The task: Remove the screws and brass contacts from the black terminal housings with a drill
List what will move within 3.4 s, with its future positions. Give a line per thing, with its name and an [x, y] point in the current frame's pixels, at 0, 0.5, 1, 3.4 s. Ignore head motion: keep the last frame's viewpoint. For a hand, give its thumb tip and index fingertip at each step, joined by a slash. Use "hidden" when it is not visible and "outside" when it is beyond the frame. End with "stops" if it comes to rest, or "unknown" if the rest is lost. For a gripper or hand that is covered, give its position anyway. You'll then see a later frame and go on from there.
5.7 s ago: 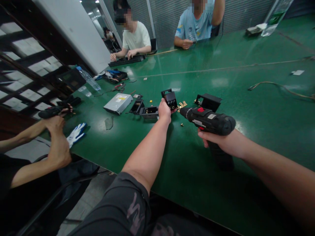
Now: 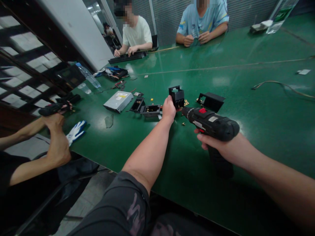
black and red cordless drill: [214, 125] [222, 120] [217, 126] [207, 130]
right hand: [194, 136]/[194, 125] [200, 130]/[199, 128] [196, 137]/[194, 124] [191, 140]/[196, 113]

